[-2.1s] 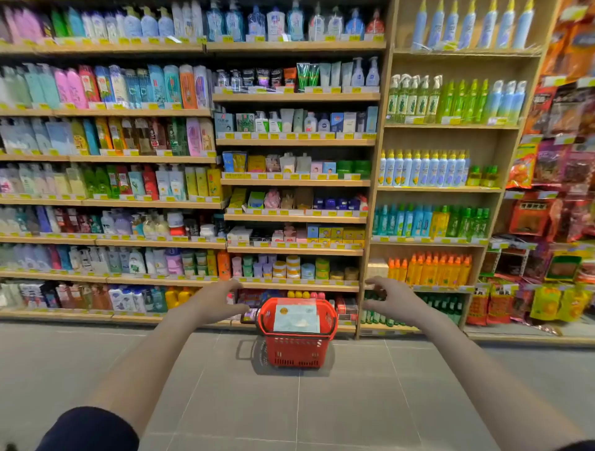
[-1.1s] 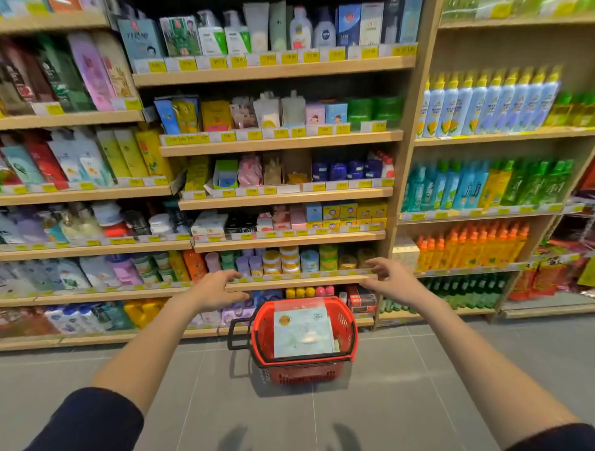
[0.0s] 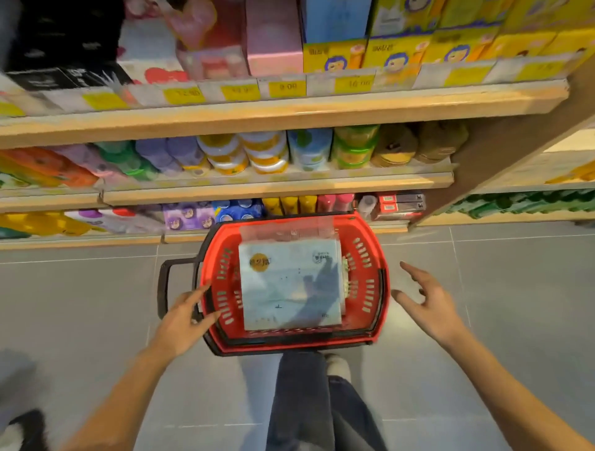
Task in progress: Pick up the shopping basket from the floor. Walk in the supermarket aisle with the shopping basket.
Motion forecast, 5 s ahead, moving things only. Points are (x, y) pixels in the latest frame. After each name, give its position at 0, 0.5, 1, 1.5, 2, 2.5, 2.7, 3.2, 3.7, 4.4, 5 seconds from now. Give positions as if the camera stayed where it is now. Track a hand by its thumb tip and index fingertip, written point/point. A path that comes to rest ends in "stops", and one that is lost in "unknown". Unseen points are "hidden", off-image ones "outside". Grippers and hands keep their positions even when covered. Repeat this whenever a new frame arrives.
red shopping basket: (293, 285) (293, 290) (292, 289) (285, 288) (188, 323) outside outside hidden hidden outside outside
blue tissue pack: (291, 283) (291, 283) (287, 276) (274, 279) (128, 366) hidden hidden hidden hidden hidden hidden
left hand: (219, 316)/(208, 286) (222, 279)/(207, 263) (220, 279)/(207, 256) (180, 278)/(168, 258) outside unknown
right hand: (392, 291)/(398, 262) (366, 273)/(373, 252) (364, 263)/(369, 246) (371, 248)/(377, 222) (392, 212)/(388, 131) unknown

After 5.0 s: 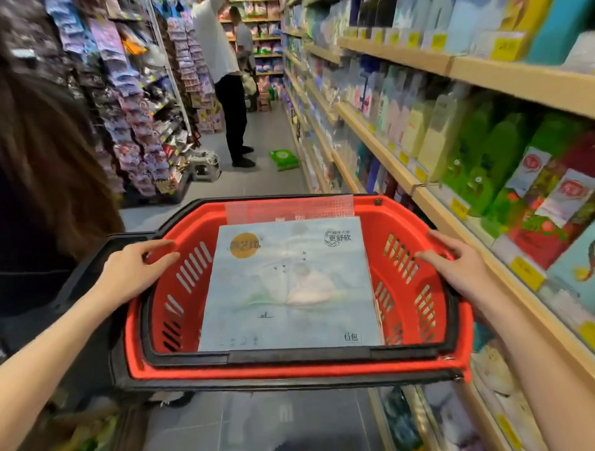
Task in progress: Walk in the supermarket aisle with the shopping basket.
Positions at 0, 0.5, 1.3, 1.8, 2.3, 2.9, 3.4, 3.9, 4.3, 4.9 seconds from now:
red shopping basket: (297, 292) (267, 201) (252, 134) (230, 116) (231, 104) (227, 97) (247, 103) (263, 111) (271, 123) (280, 151)
blue tissue pack: (291, 283) (263, 197) (249, 134) (229, 116) (230, 104) (228, 98) (249, 105) (265, 115) (272, 128) (282, 155)
left hand: (182, 253)/(178, 241) (193, 165)/(190, 161) (202, 113)/(198, 114) (190, 95)/(187, 96) (197, 88)/(195, 88) (203, 81)/(203, 81) (236, 87)/(238, 87) (263, 97)/(266, 99) (275, 112)/(278, 113) (283, 137)/(288, 140)
right hand: (414, 250)/(424, 226) (341, 179)/(353, 166) (296, 111)/(300, 104) (266, 102)/(271, 96) (260, 89)/(264, 84) (253, 90)/(259, 87) (266, 103)/(274, 101) (273, 109)/(280, 109) (277, 121)/(283, 122) (287, 152)/(291, 155)

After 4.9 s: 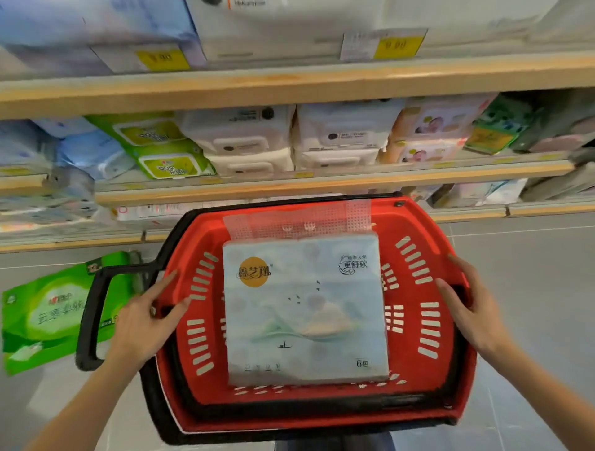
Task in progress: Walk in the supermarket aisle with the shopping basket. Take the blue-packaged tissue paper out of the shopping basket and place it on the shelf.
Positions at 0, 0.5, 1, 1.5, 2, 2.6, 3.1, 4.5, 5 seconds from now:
red shopping basket: (311, 316) (312, 285) (315, 273) (316, 277) (317, 276) (317, 276) (317, 276) hidden hidden
blue tissue pack: (305, 309) (308, 281) (313, 273) (313, 273) (313, 273) (314, 270) (314, 263) hidden hidden
left hand: (186, 299)/(178, 270) (228, 272)/(215, 249) (237, 265)/(220, 240) (245, 277)/(223, 243) (288, 303)/(270, 261) (292, 299)/(268, 252) (282, 300)/(256, 238) unknown
right hand: (436, 279)/(443, 256) (389, 267)/(409, 241) (384, 254)/(406, 231) (391, 269)/(414, 235) (368, 303)/(370, 261) (339, 292)/(349, 253) (348, 293)/(363, 241) unknown

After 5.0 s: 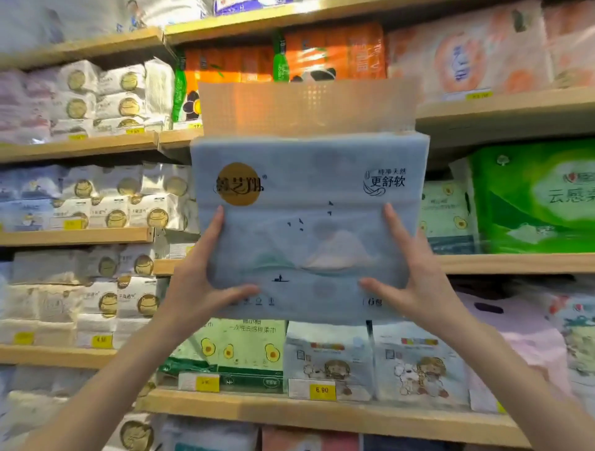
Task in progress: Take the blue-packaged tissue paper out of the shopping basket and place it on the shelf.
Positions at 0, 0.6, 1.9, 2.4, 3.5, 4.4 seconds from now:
blue tissue pack: (310, 226) (240, 171) (241, 215) (246, 218) stops
left hand: (260, 292)/(224, 204) (217, 212)/(182, 158) (221, 239)/(208, 188) (223, 240)/(216, 190) (222, 238)/(213, 193) (257, 283)/(256, 262)
right hand: (359, 279)/(389, 205) (278, 211)/(289, 160) (278, 236)/(280, 184) (282, 237)/(279, 188) (290, 234)/(294, 190) (374, 275)/(380, 243)

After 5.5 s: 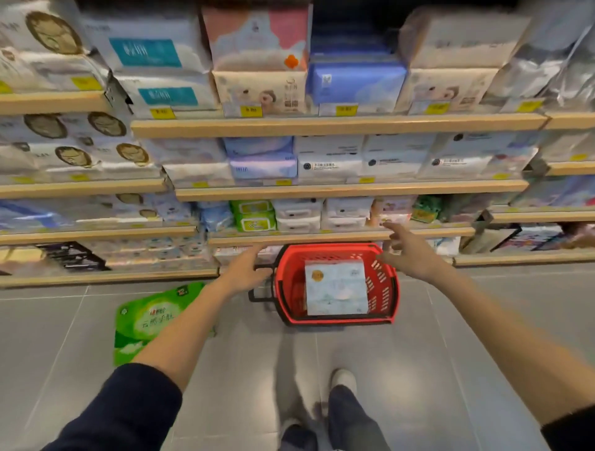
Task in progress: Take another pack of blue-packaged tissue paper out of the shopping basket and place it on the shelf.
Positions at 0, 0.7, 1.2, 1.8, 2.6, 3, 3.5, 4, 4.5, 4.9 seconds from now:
blue tissue pack: (336, 288) (336, 288) (336, 288) (335, 286) (338, 274) (346, 244) (377, 192) outside outside hidden
left hand: (272, 269)/(266, 244) (315, 290)/(311, 271) (317, 297)/(314, 276) (326, 305)/(309, 276) (322, 294)/(309, 261) (329, 269)/(310, 231) (341, 225)/(321, 157) (388, 95)/outside unknown
right hand: (376, 255)/(385, 223) (380, 277)/(379, 255) (360, 298)/(357, 272) (356, 307)/(358, 273) (357, 295)/(362, 261) (367, 265)/(377, 225) (407, 224)/(450, 163) (539, 93)/outside unknown

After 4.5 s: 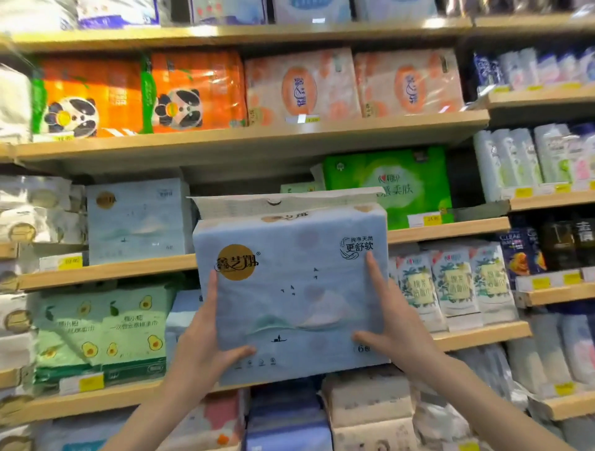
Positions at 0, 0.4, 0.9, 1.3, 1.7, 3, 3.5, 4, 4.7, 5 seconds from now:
blue tissue pack: (296, 294) (278, 207) (239, 168) (217, 184) (217, 199) (232, 211) stops
left hand: (262, 348)/(211, 267) (247, 256)/(201, 188) (209, 205)/(170, 147) (199, 215)/(158, 167) (201, 227)/(165, 180) (212, 231)/(190, 189) (211, 232)/(191, 190) (208, 231)/(192, 191) (202, 222)/(194, 207) (197, 220)/(193, 206)
right hand: (349, 332)/(372, 253) (322, 243)/(344, 174) (275, 204)/(293, 152) (253, 209)/(258, 160) (252, 222)/(258, 170) (265, 228)/(264, 185) (264, 228)/(263, 185) (263, 227)/(264, 185) (268, 221)/(276, 201) (274, 223)/(282, 213)

